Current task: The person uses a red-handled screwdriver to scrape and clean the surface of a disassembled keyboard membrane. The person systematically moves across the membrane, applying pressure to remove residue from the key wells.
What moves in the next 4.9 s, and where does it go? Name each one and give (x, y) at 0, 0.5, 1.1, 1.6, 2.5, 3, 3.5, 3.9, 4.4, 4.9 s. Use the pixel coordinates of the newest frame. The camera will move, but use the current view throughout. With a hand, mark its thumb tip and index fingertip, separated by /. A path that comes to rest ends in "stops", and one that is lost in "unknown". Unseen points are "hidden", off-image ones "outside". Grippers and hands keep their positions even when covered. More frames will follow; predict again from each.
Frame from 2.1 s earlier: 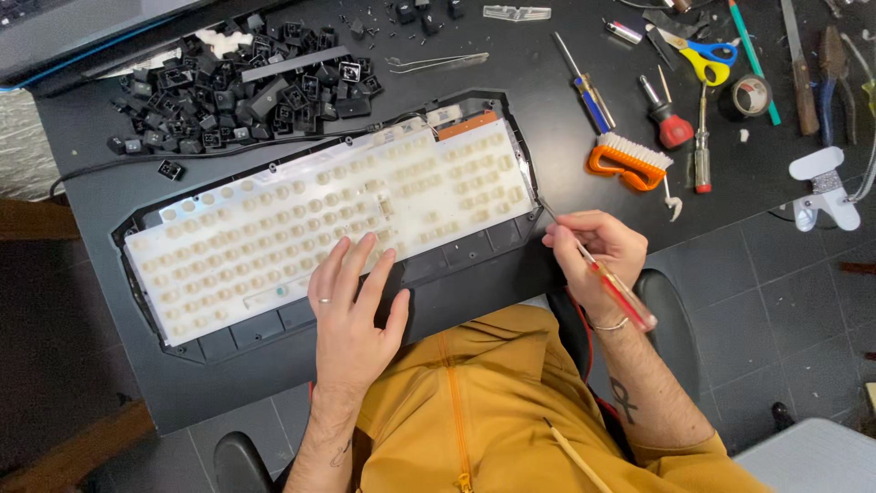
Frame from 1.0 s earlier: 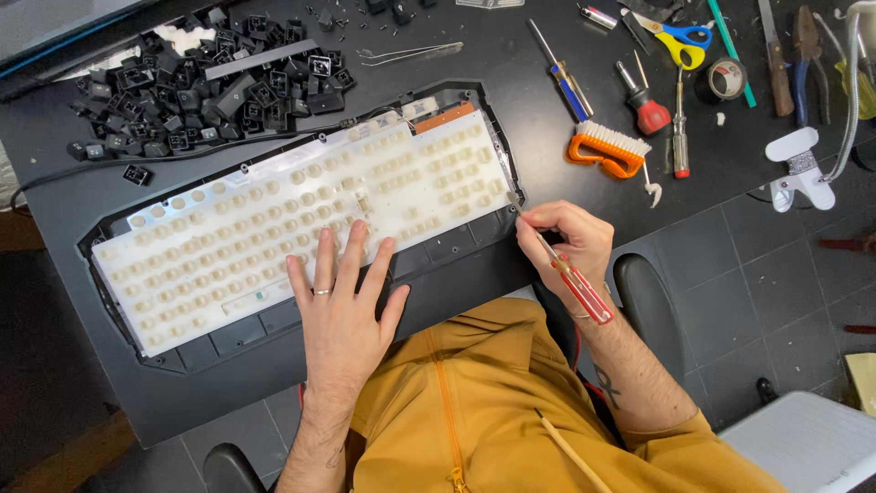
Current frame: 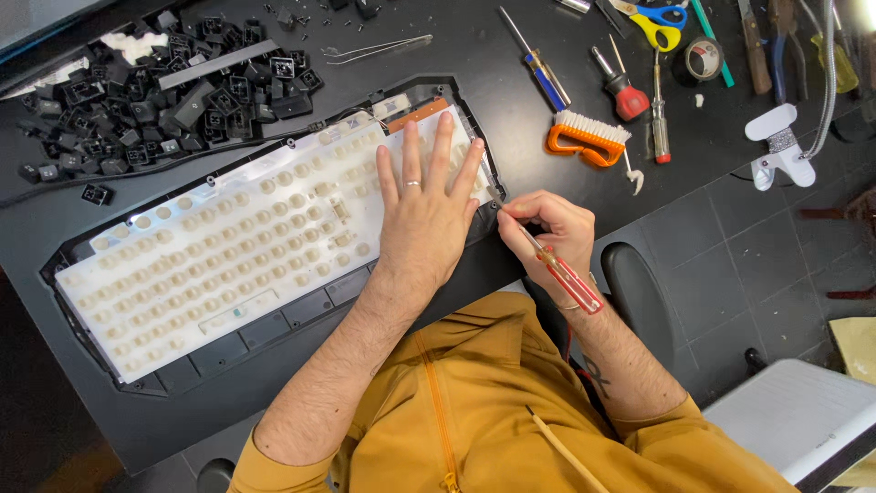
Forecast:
right hand: (498, 211)/(506, 215) (499, 209)/(505, 213) (499, 213)/(509, 219) (499, 214)/(508, 222) (500, 211)/(508, 215) (500, 212)/(508, 216) (499, 211)/(505, 213) (499, 212)/(505, 214) (499, 216)/(511, 219) (494, 228)/(499, 229)

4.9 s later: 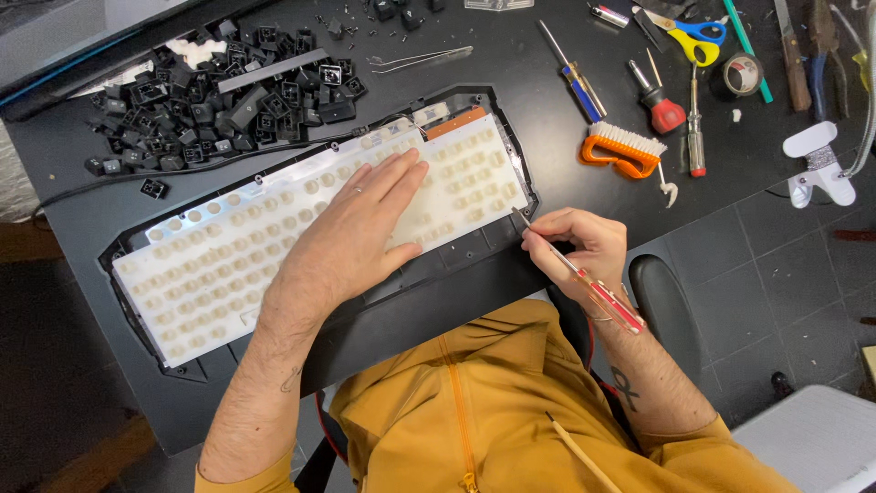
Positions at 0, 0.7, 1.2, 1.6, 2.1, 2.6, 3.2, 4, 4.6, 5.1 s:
red-handled flathead screwdriver: (582, 274) (510, 278) (470, 298) (443, 321) (425, 327) (428, 335) (406, 332) (372, 342) (376, 340) (434, 327)
left hand: (422, 253)/(428, 169) (372, 270)/(381, 187) (359, 281)/(367, 193) (347, 239)/(352, 182) (337, 268)/(352, 192) stops
right hand: (525, 234)/(531, 235) (454, 248)/(458, 245) (426, 271)/(421, 266) (400, 296)/(406, 298) (390, 298)/(397, 304) (390, 303)/(397, 311) (367, 309)/(373, 313) (336, 319)/(339, 323) (336, 322)/(340, 326) (391, 304)/(396, 304)

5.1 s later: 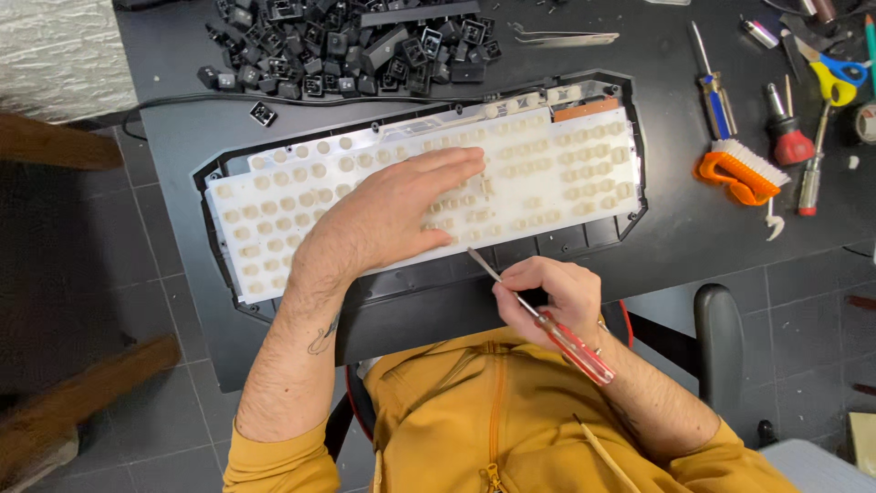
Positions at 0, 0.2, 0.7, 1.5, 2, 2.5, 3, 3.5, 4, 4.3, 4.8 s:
red-handled flathead screwdriver: (542, 318) (591, 299) (618, 258) (616, 269) (629, 249) (573, 243) (558, 253) (562, 264) (537, 252) (551, 259) (522, 272)
left hand: (442, 241)/(482, 168) (442, 241)/(483, 166) (461, 243)/(485, 169) (465, 243)/(481, 171) (462, 243)/(482, 167) (466, 246)/(482, 136) (462, 245)/(482, 137) (462, 244)/(482, 140) (452, 242)/(481, 148) (445, 248)/(480, 158) (445, 249)/(477, 160)
right hand: (496, 286)/(504, 288) (541, 261)/(554, 266) (576, 215)/(585, 215) (573, 226)/(581, 231) (583, 215)/(585, 217) (532, 213)/(533, 206) (521, 216)/(521, 214) (521, 230)/(519, 231) (503, 223)/(502, 223) (504, 223)/(509, 225) (486, 236)/(491, 245)

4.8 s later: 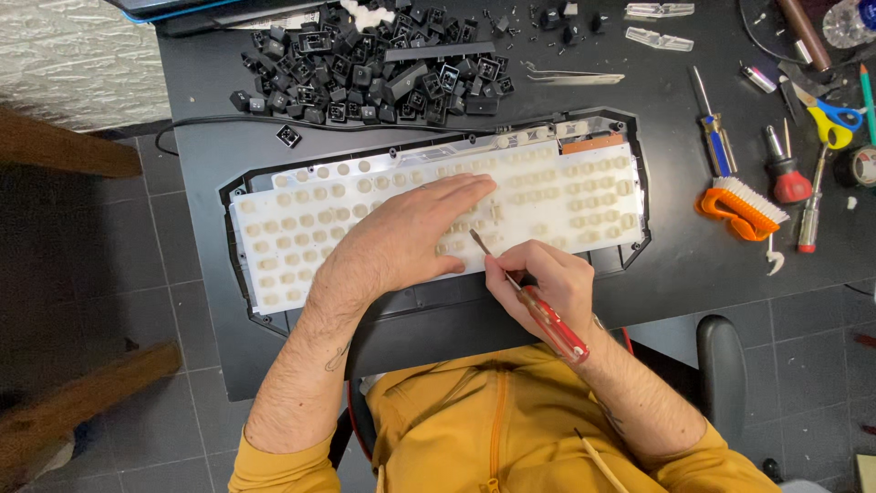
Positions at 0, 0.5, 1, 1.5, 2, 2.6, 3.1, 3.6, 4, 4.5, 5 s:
red-handled flathead screwdriver: (528, 296) (514, 300) (548, 303) (559, 317) (515, 354) (520, 357) (472, 242) (421, 123) (432, 126) (419, 134) (420, 131)
left hand: (454, 270)/(488, 187) (454, 270)/(488, 188) (444, 265)/(476, 170) (367, 307)/(357, 289) (415, 337)/(408, 321) (329, 381)/(322, 385) (394, 301)/(384, 276) (400, 287)/(367, 251) (403, 284)/(372, 245) (403, 283)/(371, 243) unknown
right hand: (495, 260)/(499, 269) (489, 260)/(496, 271) (500, 265)/(511, 275) (506, 293)/(514, 296) (470, 343)/(466, 353) (476, 356)/(461, 355) (420, 232)/(407, 233) (394, 157)/(410, 189) (408, 163)/(403, 190) (400, 173)/(405, 197) (401, 174)/(404, 197)

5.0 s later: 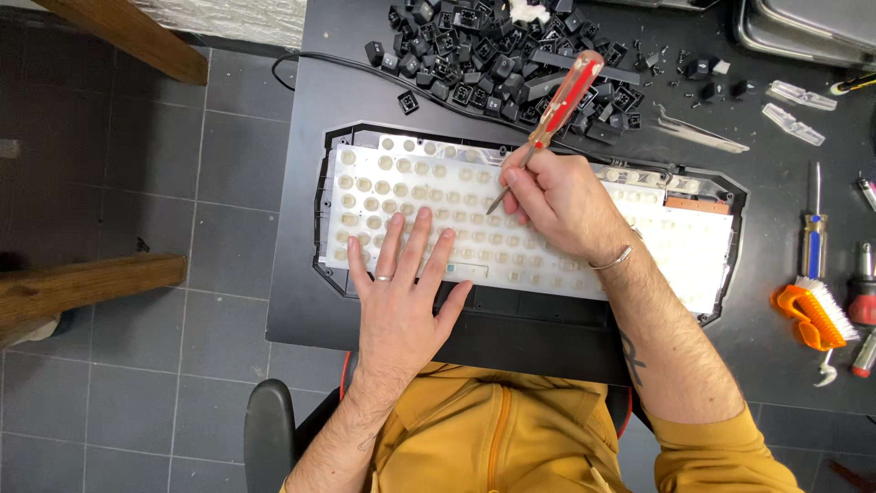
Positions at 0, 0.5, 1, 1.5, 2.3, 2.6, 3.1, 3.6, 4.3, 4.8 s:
red-handled flathead screwdriver: (541, 137) (536, 144) (539, 312) (530, 299) (573, 289) (538, 224) (490, 98) (465, 91) (455, 98) (454, 97)
right hand: (506, 172)/(498, 195) (501, 183)/(497, 207) (513, 264)/(503, 268) (504, 260)/(503, 266) (528, 247)/(532, 249) (483, 205)/(483, 203) (450, 135)/(448, 162) (436, 130)/(436, 159) (433, 135)/(441, 161) (431, 136)/(439, 167)

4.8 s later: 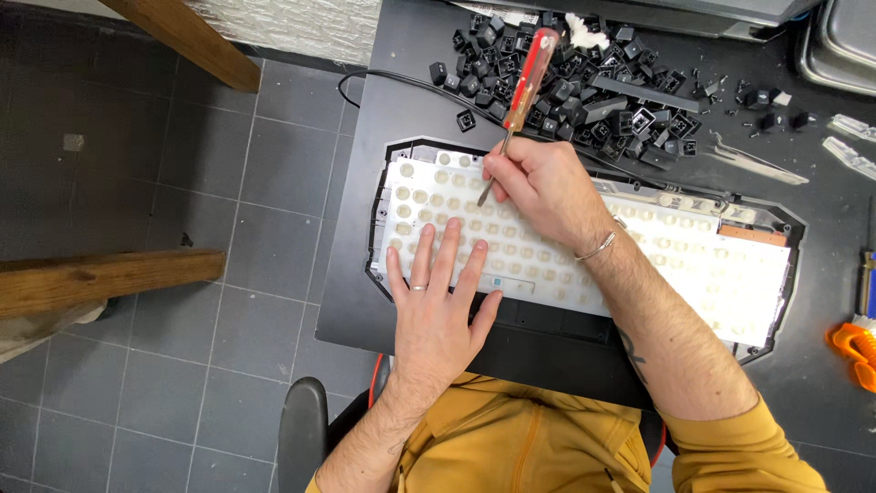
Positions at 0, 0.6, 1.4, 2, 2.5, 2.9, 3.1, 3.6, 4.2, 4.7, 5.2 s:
right hand: (489, 155)/(494, 184) (484, 160)/(494, 189) (483, 167)/(497, 200) (484, 165)/(499, 203) (489, 153)/(493, 190) (490, 155)/(499, 186) (490, 155)/(497, 185) (493, 155)/(496, 174) (490, 154)/(496, 185) stops

